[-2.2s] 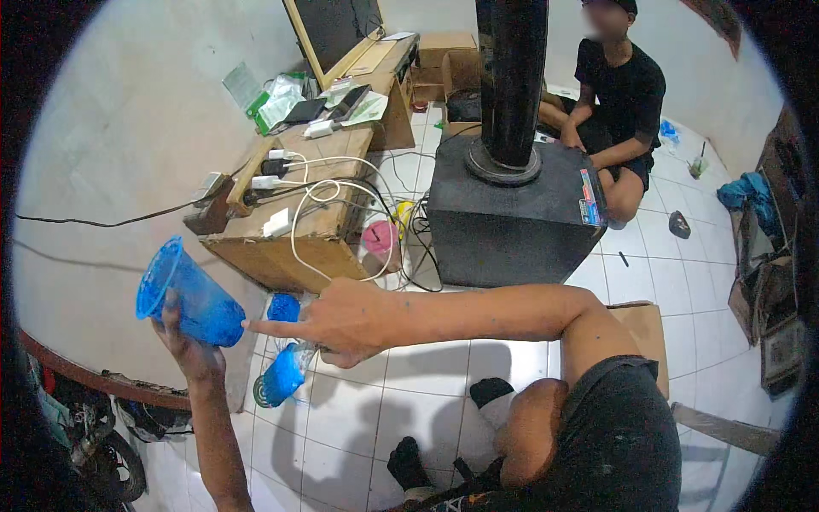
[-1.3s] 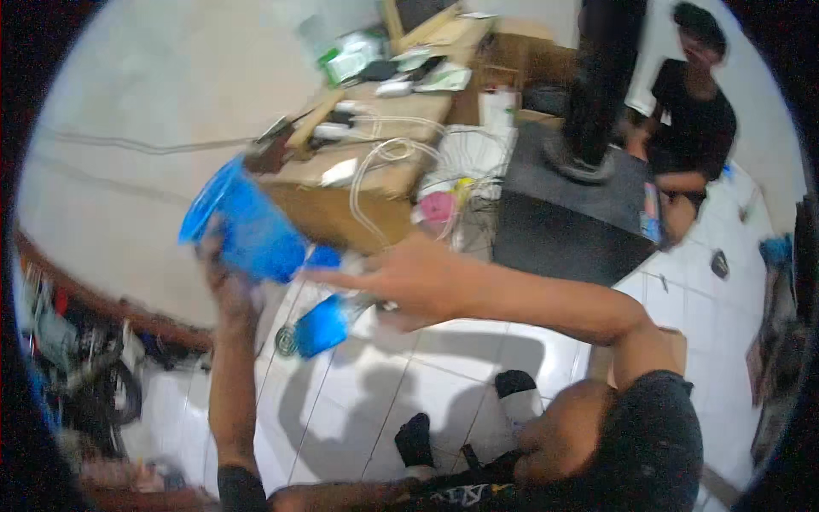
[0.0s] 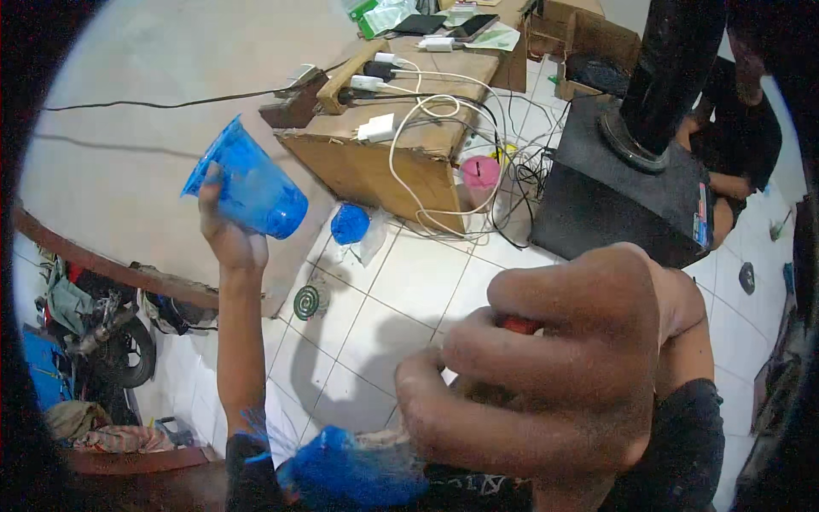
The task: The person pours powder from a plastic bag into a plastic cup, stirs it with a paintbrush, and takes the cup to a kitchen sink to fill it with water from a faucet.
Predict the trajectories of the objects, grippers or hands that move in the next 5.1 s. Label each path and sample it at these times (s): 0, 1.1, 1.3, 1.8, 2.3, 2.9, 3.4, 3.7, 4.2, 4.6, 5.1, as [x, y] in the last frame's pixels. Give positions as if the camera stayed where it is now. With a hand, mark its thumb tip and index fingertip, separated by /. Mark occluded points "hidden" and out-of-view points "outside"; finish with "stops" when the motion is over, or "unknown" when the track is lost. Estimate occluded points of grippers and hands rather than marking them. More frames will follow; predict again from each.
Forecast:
blue-stained plastic cup: [250, 183] [247, 165] [244, 168] [247, 175] [246, 179] [264, 184] [240, 182] [236, 190] [215, 74] outside [151, 30]
paintbrush with blue bristles: [377, 463] [416, 313] [415, 315] [406, 309] [400, 311] [357, 290] [386, 307] [394, 316] [415, 327] [429, 353] [457, 368]
left hand: [204, 177]/[219, 156] [203, 165]/[220, 139] [202, 167]/[219, 138] [193, 175]/[227, 138] [191, 178]/[231, 137] [221, 181]/[248, 135] [168, 186]/[234, 122] [163, 198]/[238, 120] [172, 48]/[200, 31] unknown
right hand: [428, 451]/[425, 379] [463, 278]/[429, 271] [464, 280]/[436, 273] [455, 276]/[425, 264] [446, 277]/[409, 267] [405, 260]/[321, 211] [432, 282]/[361, 261] [431, 289]/[383, 274] [441, 296]/[412, 292] [451, 323]/[422, 324] [484, 341]/[465, 337]

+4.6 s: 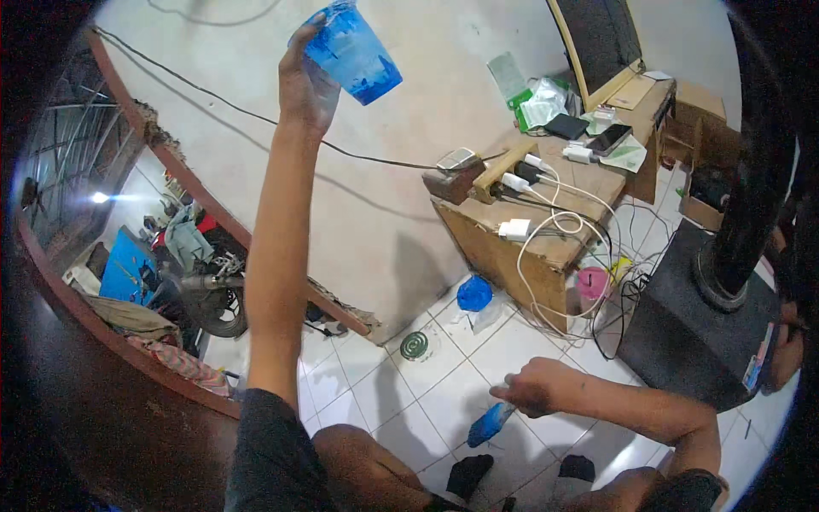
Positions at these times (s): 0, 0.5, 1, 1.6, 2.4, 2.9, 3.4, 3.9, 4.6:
blue-stained plastic cup: [352, 54] [364, 117] [377, 130] [377, 131] [408, 184] [458, 200] [630, 219] [727, 262] [784, 325]
paintbrush with blue bristles: [495, 417] [511, 439] [502, 412] [512, 416] [522, 422] [526, 424] [530, 433] [540, 443] [533, 453]
left hand: [308, 23]/[332, 15] [342, 76]/[349, 73] [305, 117]/[334, 89] [354, 141]/[345, 95] [406, 233]/[417, 139] [462, 253]/[489, 154] [612, 270]/[650, 166] [706, 319]/[727, 205] [772, 360]/[770, 289]
right hand: [523, 401]/[501, 393] [542, 425]/[529, 417] [535, 404]/[531, 390] [545, 401]/[538, 391] [552, 408]/[545, 399] [556, 412]/[552, 402] [558, 418]/[554, 409] [566, 428]/[567, 423] [561, 435]/[555, 428]

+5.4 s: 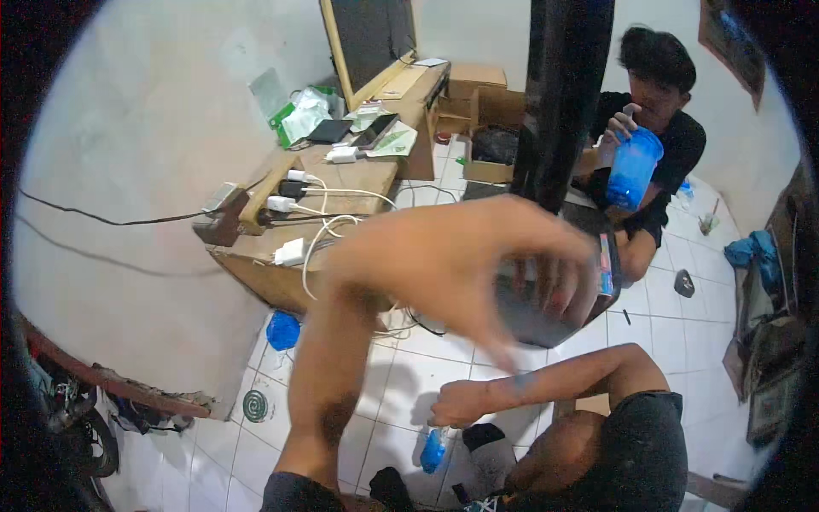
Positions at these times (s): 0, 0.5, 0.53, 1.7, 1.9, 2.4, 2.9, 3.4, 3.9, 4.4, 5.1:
paintbrush with blue bristles: [435, 444] [430, 440] [428, 441] [423, 442] [421, 439] [427, 436] [430, 437] [429, 436] [421, 426] [404, 380] [401, 358]
left hand: [530, 372]/[568, 310] outside outside outside outside [158, 483]/[185, 490] [167, 488]/[181, 487] [165, 476]/[180, 465] [168, 472]/[174, 445] [139, 471]/[127, 409] [100, 472]/[89, 454]
right hand: [452, 420]/[439, 417] [448, 418]/[438, 415] [448, 417]/[437, 414] [444, 415]/[439, 410] [444, 412]/[436, 410] [441, 415]/[429, 412] [443, 414]/[434, 412] [444, 414]/[437, 409] [444, 406]/[436, 401] [438, 383]/[440, 370] [424, 370]/[432, 355]

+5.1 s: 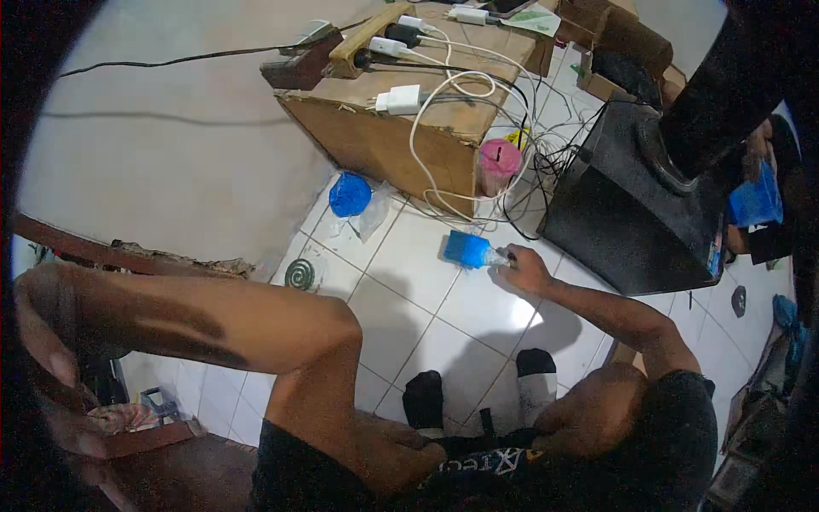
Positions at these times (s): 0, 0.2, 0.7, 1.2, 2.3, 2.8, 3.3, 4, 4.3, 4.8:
paintbrush with blue bristles: [480, 253] [469, 240] [436, 226] [389, 218] [384, 216] [384, 216] [384, 216] [384, 216] hidden hidden
left hand: [98, 437]/[82, 417] [93, 425]/[78, 406] [99, 383]/[87, 363] [100, 373]/[90, 355] [121, 336]/[117, 313] [157, 164]/[278, 42] outside/[443, 437] unknown
right hand: [496, 272]/[505, 257] [486, 261]/[495, 248] [458, 244]/[461, 235] [409, 239]/[415, 226] [743, 241]/[784, 223] [728, 227]/[746, 193] [798, 298]/[793, 208] unknown

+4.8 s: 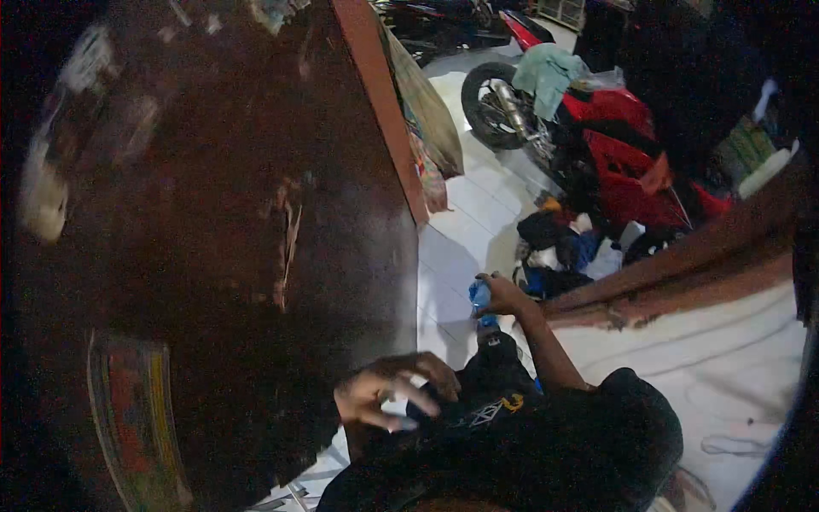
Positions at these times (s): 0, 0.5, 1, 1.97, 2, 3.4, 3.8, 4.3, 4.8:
blue-stained plastic cup: [480, 297] [499, 178] [527, 135] [454, 47] [452, 46] [502, 15] [521, 13] [557, 10] [568, 4]
left hand: [410, 426]/[435, 415] [502, 65]/[543, 51] [517, 8]/[531, 22] outside outside outside outside outside outside
right hand: [475, 315]/[477, 273] [503, 185]/[495, 157] [525, 133]/[526, 117] [456, 43]/[448, 35] [454, 42]/[446, 34] [496, 9]/[507, 8] [517, 8]/[528, 8] [552, 5]/[558, 4] outside

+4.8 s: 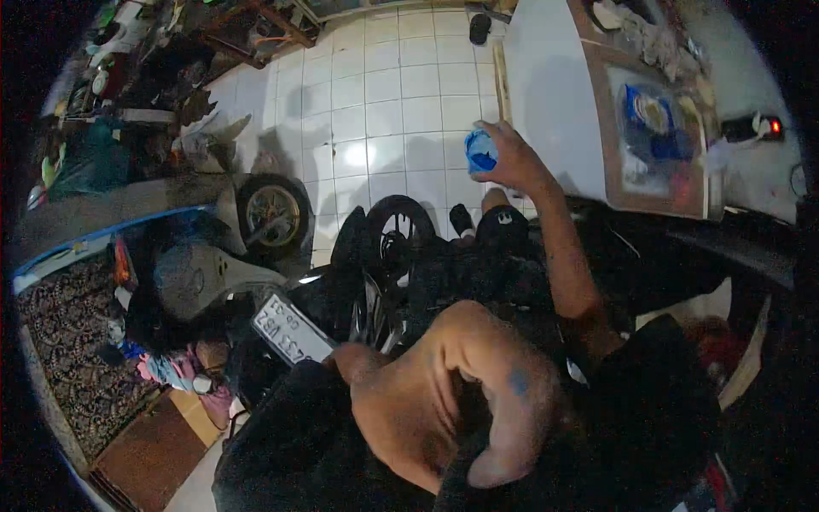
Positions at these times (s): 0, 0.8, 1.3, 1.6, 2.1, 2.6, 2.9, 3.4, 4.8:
blue-stained plastic cup: [481, 152] [378, 5] [261, 5] [222, 18] [166, 61] [134, 66] [130, 56] [152, 32] [158, 22]
right hand: [479, 180]/[481, 123] [391, 12]/outside [272, 1]/outside [229, 18]/[213, 23] [172, 59]/[161, 68] [136, 69]/[133, 63] [128, 62]/[124, 56] [144, 15]/[146, 11] [144, 14]/[146, 11]

